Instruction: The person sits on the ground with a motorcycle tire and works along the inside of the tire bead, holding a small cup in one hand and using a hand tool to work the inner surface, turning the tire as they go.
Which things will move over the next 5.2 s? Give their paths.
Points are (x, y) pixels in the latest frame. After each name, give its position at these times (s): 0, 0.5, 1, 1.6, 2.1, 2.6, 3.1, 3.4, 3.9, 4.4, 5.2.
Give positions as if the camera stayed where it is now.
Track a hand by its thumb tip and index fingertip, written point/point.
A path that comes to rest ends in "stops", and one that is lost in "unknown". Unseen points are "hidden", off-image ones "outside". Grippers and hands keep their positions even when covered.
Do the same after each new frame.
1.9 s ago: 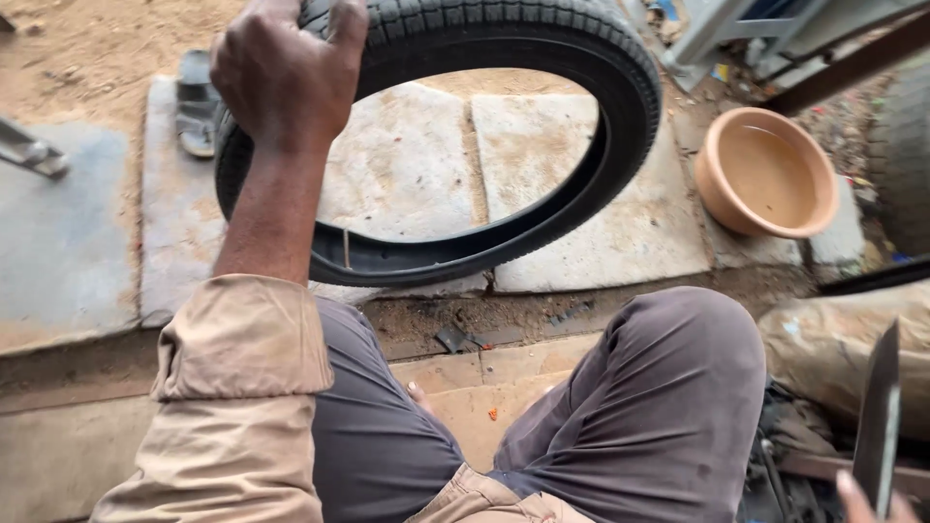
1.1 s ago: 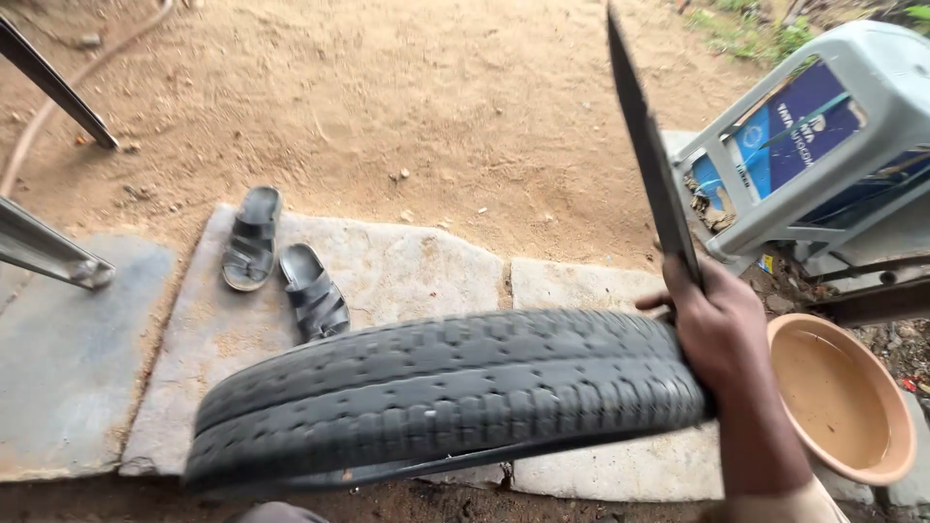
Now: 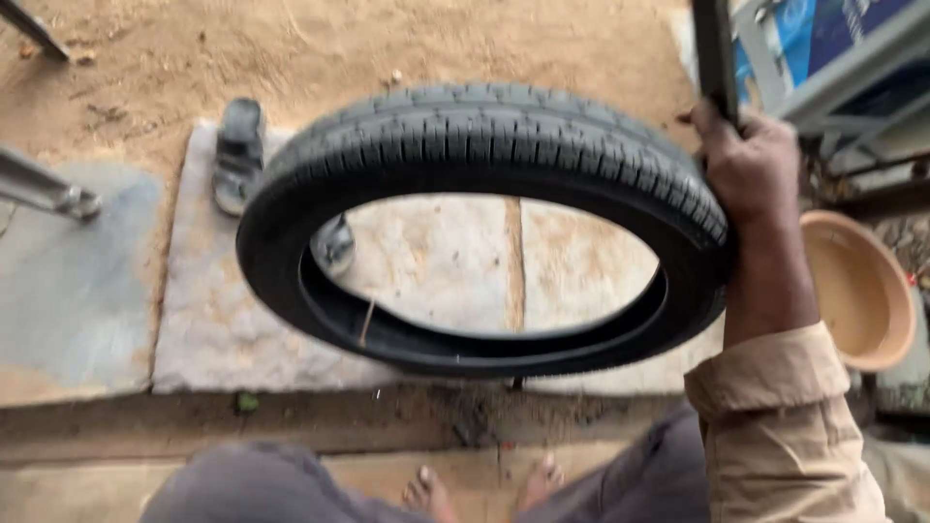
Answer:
black motorcycle tire: (487, 157) (516, 204) (545, 181) (542, 134) (546, 147) (552, 165) (562, 149) (567, 137) (563, 140) (568, 145) (564, 152)
long knife: (715, 65) outside (526, 369) (512, 349) (511, 353) (503, 356) (505, 359) (508, 353) stops
left hand: (129, 428)/(116, 412) (362, 282)/(266, 190) (387, 261)/(292, 216) (352, 265)/(296, 249) (348, 268)/(297, 249) (370, 276)/(303, 266) (406, 316)/(381, 320) stops
right hand: (702, 110)/(691, 123) (875, 258)/(845, 242) (569, 385)/(559, 361) (542, 370)/(539, 357) (536, 373)/(540, 365) (528, 382)/(533, 380) (527, 380)/(533, 377) (527, 375)/(535, 372) (525, 373)/(535, 373) (525, 371)/(535, 371) (529, 370)/(532, 365)

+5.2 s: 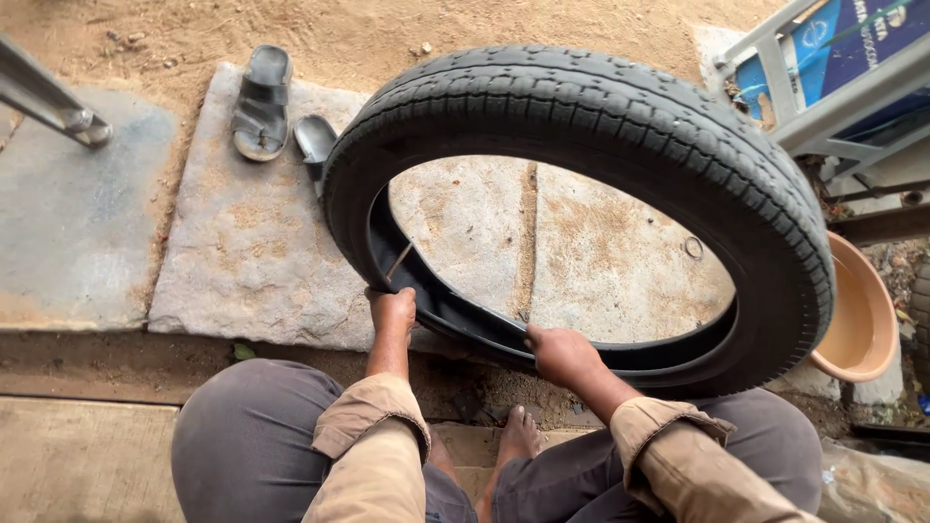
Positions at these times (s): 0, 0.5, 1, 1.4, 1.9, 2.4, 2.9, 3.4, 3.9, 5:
black motorcycle tire: (581, 131) (577, 124) (567, 128) (556, 102) (562, 116) (561, 118) (563, 119) (581, 131) (569, 210) (552, 228)
long knife: (509, 323) (508, 321) (503, 317) (490, 327) (491, 330) (490, 326) (493, 325) (491, 324) (492, 327) (497, 332)
left hand: (412, 290)/(379, 283) (408, 289)/(374, 282) (407, 286)/(377, 284) (409, 295)/(387, 296) (417, 294)/(392, 291) (416, 295)/(404, 295) (416, 295)/(410, 299) (412, 280)/(386, 275) (418, 272)/(391, 269) (390, 223)/(313, 197)
right hand: (534, 344)/(535, 340) (522, 340)/(536, 340) (520, 340)/(530, 341) (512, 347)/(521, 346) (507, 353)/(522, 356) (510, 350)/(522, 351) (511, 350)/(521, 350) (506, 351)/(516, 349) (503, 355)/(513, 353) (508, 359)/(514, 356)

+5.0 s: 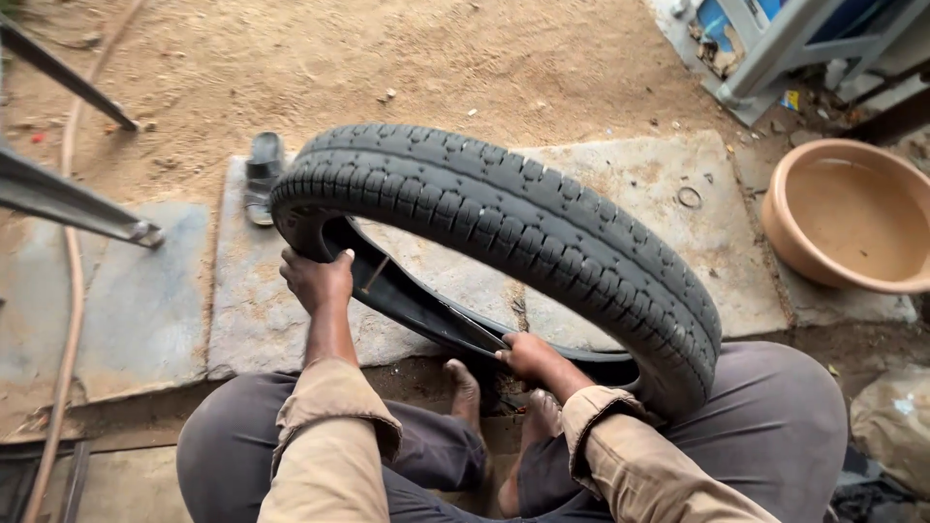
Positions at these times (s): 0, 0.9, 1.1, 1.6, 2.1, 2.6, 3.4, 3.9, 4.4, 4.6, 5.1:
black motorcycle tire: (501, 225) (525, 145) (524, 151) (536, 162) (533, 161) (533, 142) (533, 110) (542, 123) (502, 138) (520, 146) (517, 286)
long knife: (484, 331) (485, 332) (484, 336) (477, 327) (479, 329) (476, 327) (464, 314) (473, 317) (482, 328) (487, 325) (477, 321)
left hand: (353, 255)/(286, 248) (369, 253)/(318, 237) (396, 289)/(366, 291) (405, 284)/(383, 309) (406, 286)/(383, 310) (407, 293)/(387, 305) (405, 297)/(388, 309) (407, 296)/(387, 306) (415, 308)/(392, 307) (407, 308)/(388, 309) (402, 303)/(383, 330)
right hand: (497, 354)/(506, 351) (496, 351)/(508, 349) (492, 349)/(505, 348) (491, 350)/(501, 347) (493, 349)/(505, 349) (491, 346)/(503, 346) (505, 339)/(475, 308) (518, 349)/(483, 313) (510, 345)/(496, 322) (508, 345)/(494, 322) (514, 350)/(503, 331)

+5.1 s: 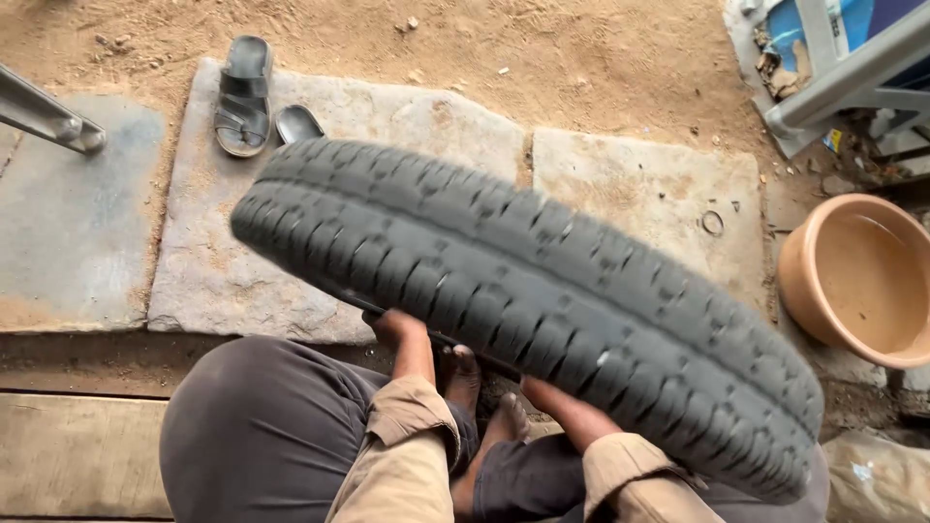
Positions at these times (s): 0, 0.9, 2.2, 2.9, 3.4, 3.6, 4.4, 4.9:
black motorcycle tire: (530, 291) (569, 220) (569, 183) (560, 169) (554, 173) (555, 169) (552, 151) (554, 165)
long knife: (488, 326) (471, 316) (457, 312) stops
left hand: (402, 287)/(374, 311) (398, 281)/(377, 298) (414, 276)/(364, 286) (427, 288)/(362, 291) stops
right hand: (523, 365)/(511, 340) (505, 352)/(487, 317) (502, 356)/(471, 314) (502, 365)/(467, 316) (502, 364)/(470, 319) (499, 360)/(471, 318) stops

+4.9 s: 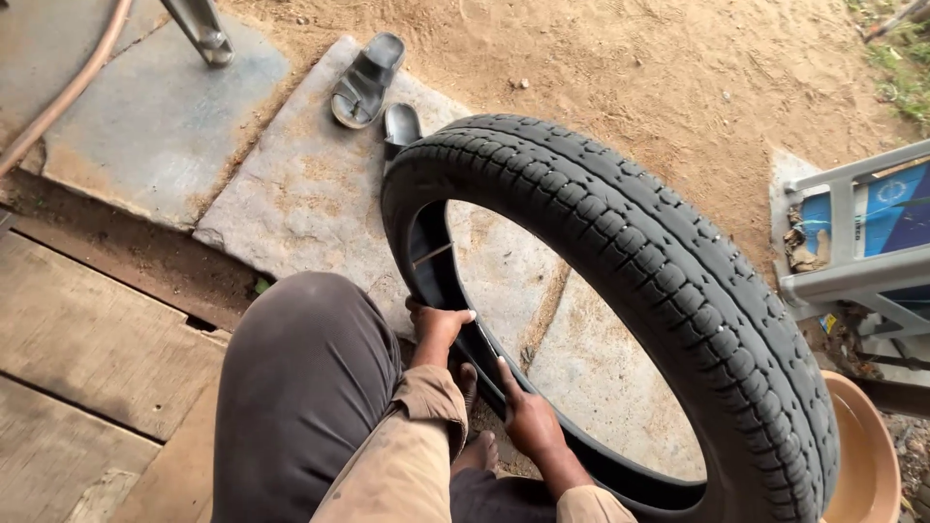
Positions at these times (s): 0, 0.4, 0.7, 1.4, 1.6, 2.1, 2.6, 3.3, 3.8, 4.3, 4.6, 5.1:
black motorcycle tire: (625, 254) (624, 251) (623, 246) (611, 284) (604, 286) (613, 272) (611, 262) (612, 264) (616, 260) (624, 255) stops
left hand: (469, 316)/(404, 301) (469, 310)/(412, 301) (470, 310)/(415, 302) (475, 324)/(415, 313) (471, 313)/(414, 300) (472, 318)/(414, 308) (471, 321)/(409, 308) (474, 314)/(410, 309) (470, 318)/(420, 313) (468, 320)/(413, 308) stops

